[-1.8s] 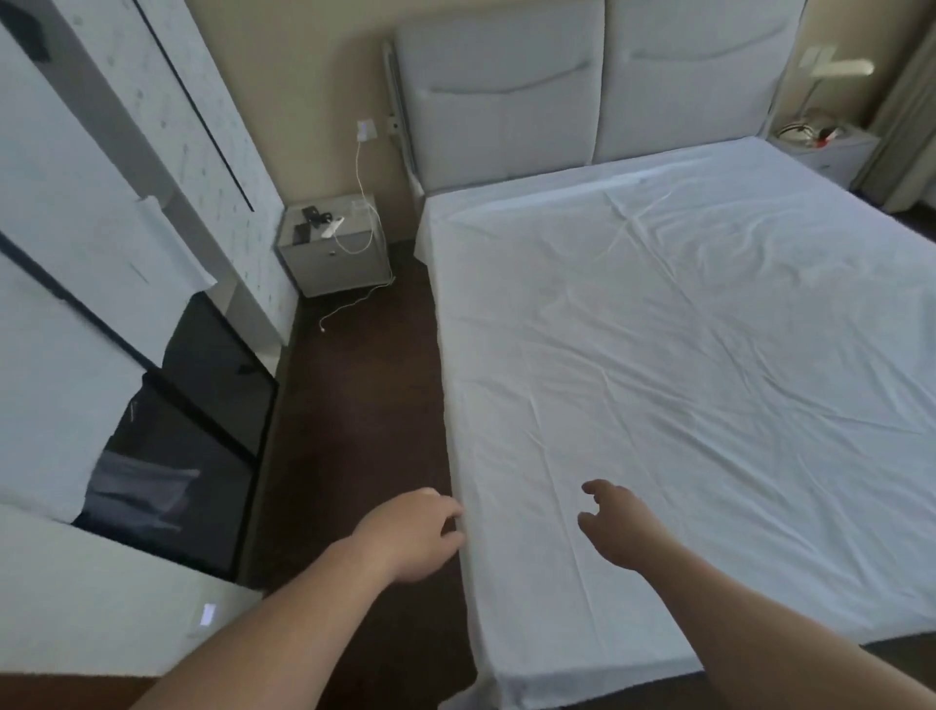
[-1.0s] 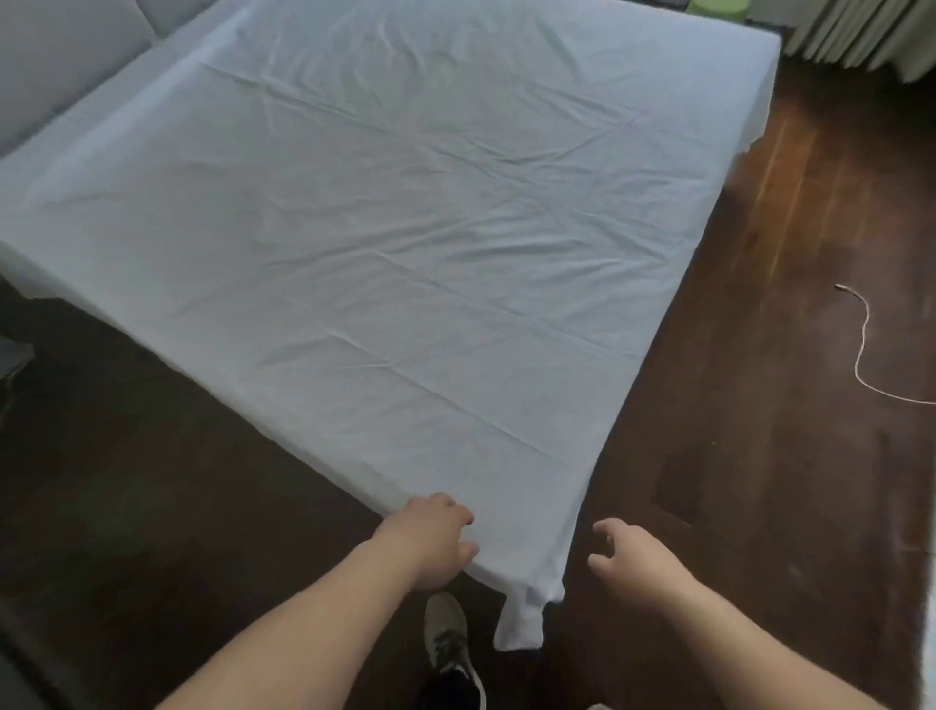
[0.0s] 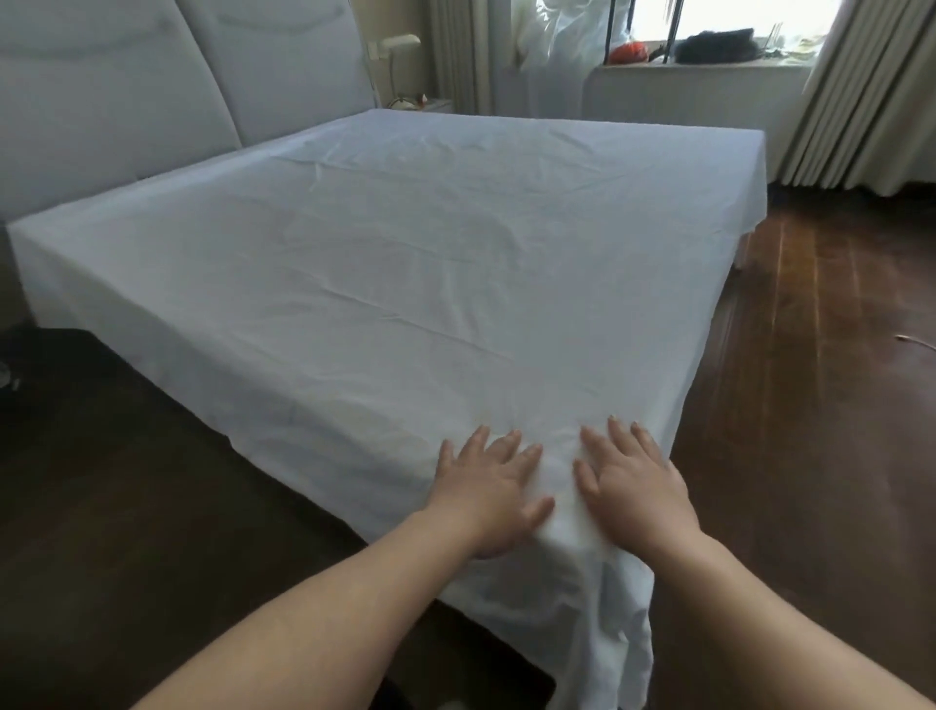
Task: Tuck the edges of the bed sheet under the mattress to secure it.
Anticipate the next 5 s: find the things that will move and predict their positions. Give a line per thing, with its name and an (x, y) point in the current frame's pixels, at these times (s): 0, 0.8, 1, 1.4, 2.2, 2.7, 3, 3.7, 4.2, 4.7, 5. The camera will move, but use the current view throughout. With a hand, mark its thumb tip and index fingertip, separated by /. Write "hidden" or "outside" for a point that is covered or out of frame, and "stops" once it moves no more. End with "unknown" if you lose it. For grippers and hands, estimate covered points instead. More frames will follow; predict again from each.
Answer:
white bed sheet: (446, 256) (439, 281) (437, 283) (427, 289) (456, 272) (464, 259) (450, 273) (382, 272) (382, 166) (494, 293) (494, 293)
left hand: (552, 492)/(536, 438) (432, 463)/(447, 492) (431, 470)/(442, 497) (459, 463)/(463, 494) (616, 482)/(597, 479) (638, 454)/(632, 420) (574, 479)/(554, 426) (360, 401)/(354, 376) (350, 384)/(350, 350) outside outside
right hand: (579, 455)/(587, 419) (499, 519)/(519, 513) (499, 517)/(517, 515) (536, 482)/(552, 504) (650, 482)/(650, 527) (626, 481)/(632, 523) (605, 440)/(615, 427) (418, 424)/(429, 400) (388, 390)/(394, 372) outside outside

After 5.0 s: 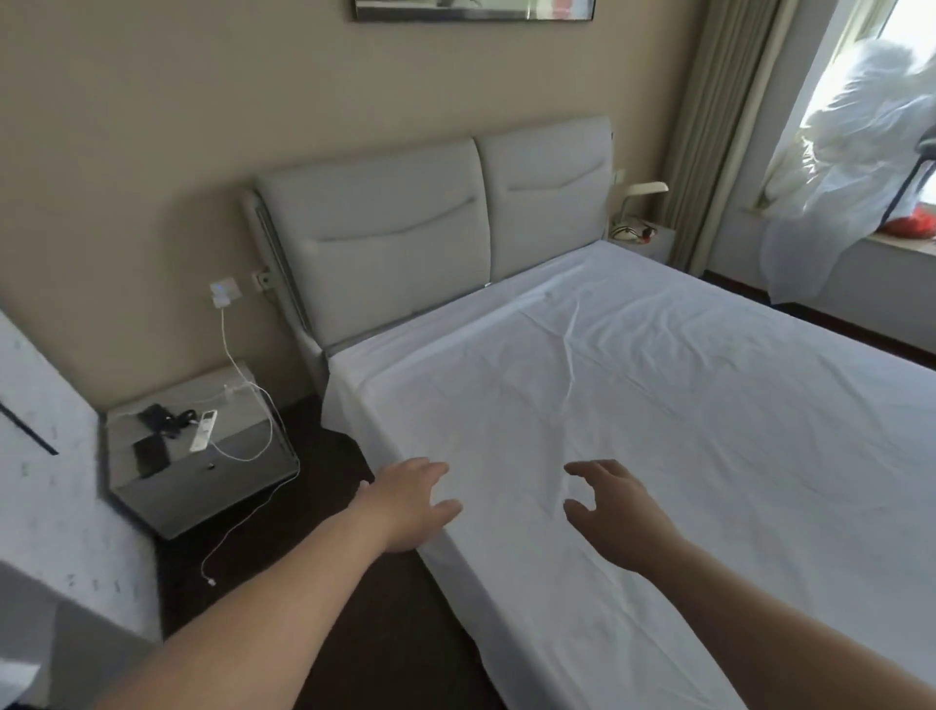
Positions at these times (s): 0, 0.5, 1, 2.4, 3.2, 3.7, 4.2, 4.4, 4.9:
white bed sheet: (673, 432) (673, 432) (673, 432) (435, 338) (425, 341) (422, 340) (438, 349) (453, 351) (453, 351)
left hand: (462, 495)/(446, 456) (349, 349)/(347, 337) (346, 284)/(349, 285) (338, 342)/(334, 343) (327, 351)/(325, 355) (319, 350)/(321, 357) (342, 359)/(336, 347) (353, 365)/(363, 350) (378, 353)/(384, 341)
right hand: (568, 502)/(567, 466) (436, 350)/(444, 330) (404, 277)/(416, 274) (337, 340)/(346, 345) (333, 345)/(339, 342) (335, 346)/(339, 337) (338, 369)/(344, 363) (365, 363)/(377, 354) (395, 357)/(405, 349)

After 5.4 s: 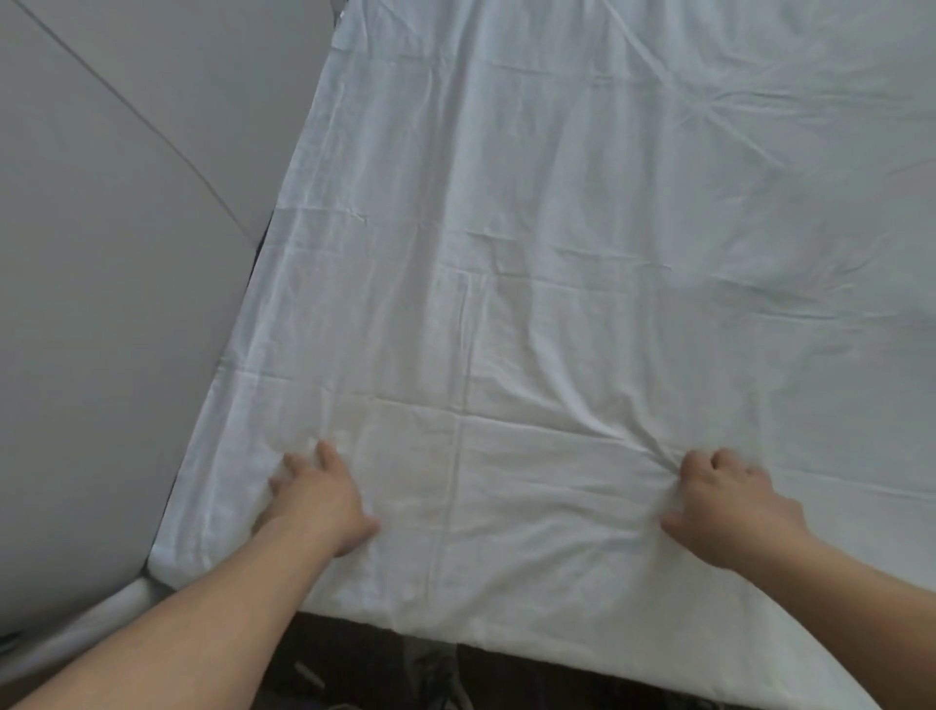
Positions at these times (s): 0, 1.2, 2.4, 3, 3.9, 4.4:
white bed sheet: (614, 263) (735, 176) stops

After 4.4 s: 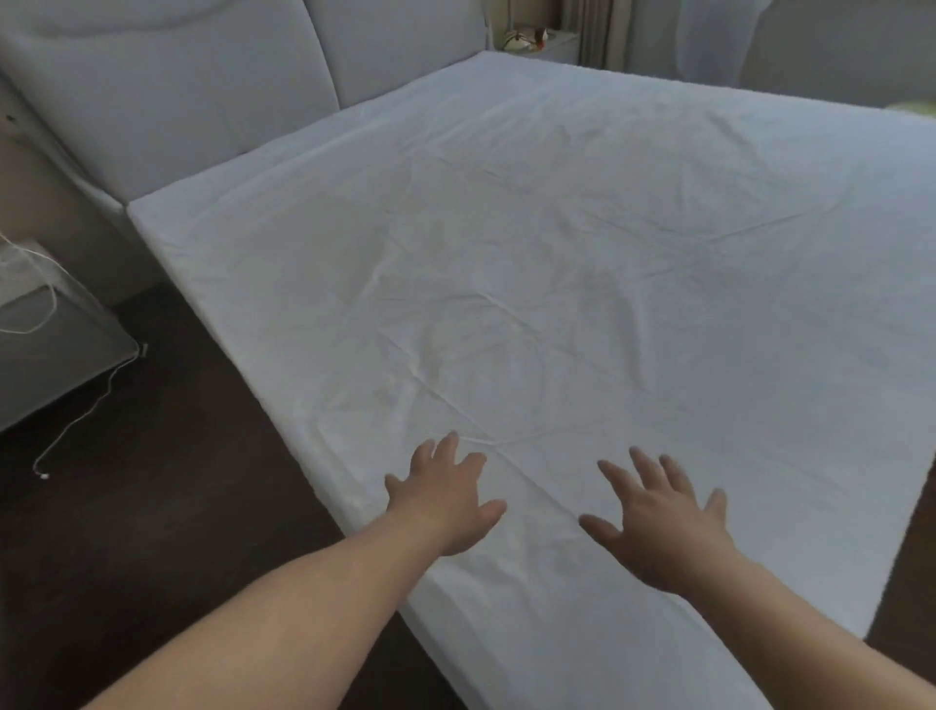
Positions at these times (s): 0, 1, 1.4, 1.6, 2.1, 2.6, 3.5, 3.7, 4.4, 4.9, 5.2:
white bed sheet: (570, 278) (570, 468) (553, 554) (561, 557) (600, 607) (602, 615) (632, 511) (652, 510) (647, 467) (639, 428) (612, 477)
left hand: (501, 498)/(478, 450) (550, 706)/(546, 613) outside outside outside outside outside/(689, 661) outside/(734, 695) (714, 579)/(684, 515) (719, 580)/(700, 508) outside/(731, 634)
right hand: (583, 507)/(608, 452) (617, 658)/(641, 610) outside outside outside outside (868, 649)/(834, 691) (842, 636)/(819, 637) (859, 520)/(874, 494) (898, 546)/(921, 566) (777, 652)/(802, 604)

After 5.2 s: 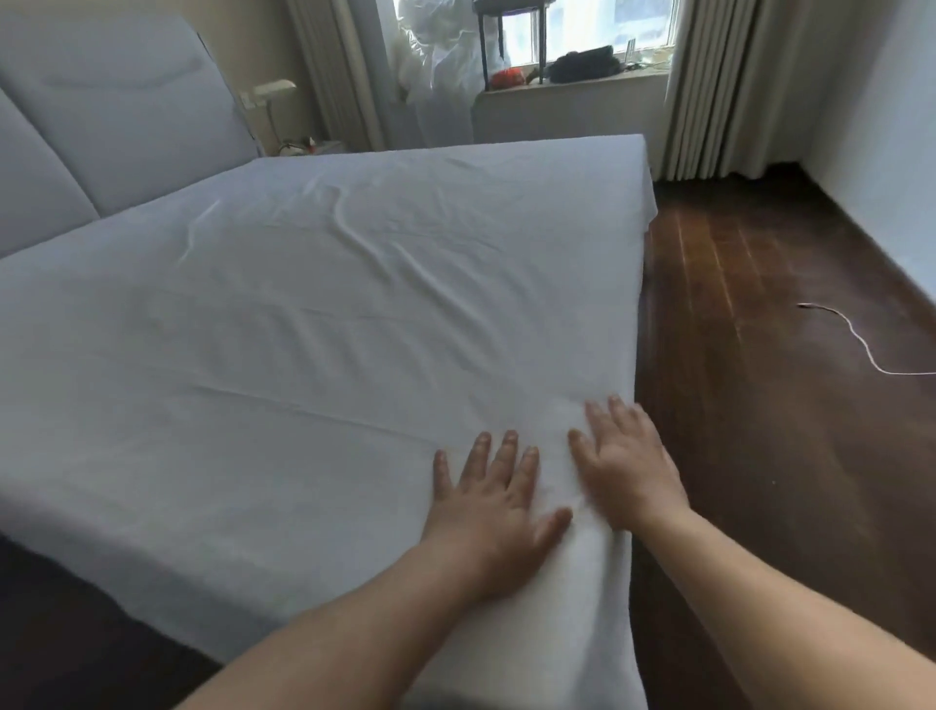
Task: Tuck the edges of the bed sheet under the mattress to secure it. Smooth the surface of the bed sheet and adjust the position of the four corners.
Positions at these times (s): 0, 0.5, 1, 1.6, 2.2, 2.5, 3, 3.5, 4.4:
white bed sheet: (351, 307) (214, 390) (197, 452) (344, 443) (327, 488) (322, 524) (358, 497) (350, 487) (348, 503)
left hand: (567, 506)/(532, 441) outside/(496, 628) outside outside outside outside outside outside outside
right hand: (568, 434)/(586, 406) (562, 671)/(583, 564) outside/(584, 699) outside outside outside outside outside outside

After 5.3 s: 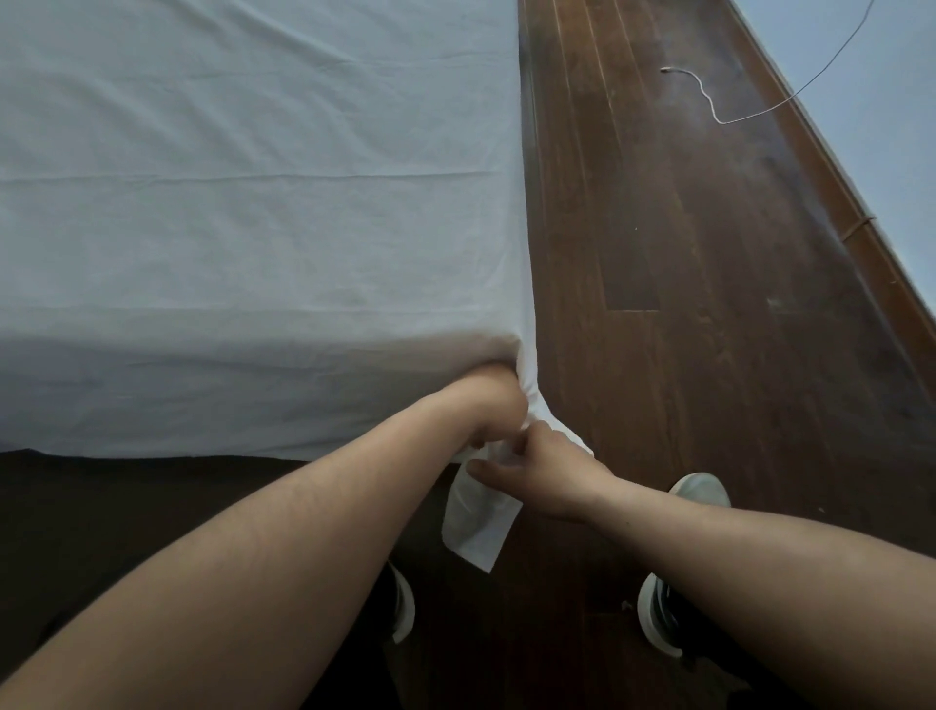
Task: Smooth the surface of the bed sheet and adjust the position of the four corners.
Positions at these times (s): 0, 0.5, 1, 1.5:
white bed sheet: (263, 168) (264, 169) (210, 177) (201, 172)
left hand: (500, 419)/(503, 432) (552, 400)/(520, 394) (443, 424)/(410, 442) (469, 252)/(470, 218)
right hand: (462, 463)/(502, 460) (529, 539)/(509, 511) (446, 440)/(452, 448) (489, 469)/(500, 480)

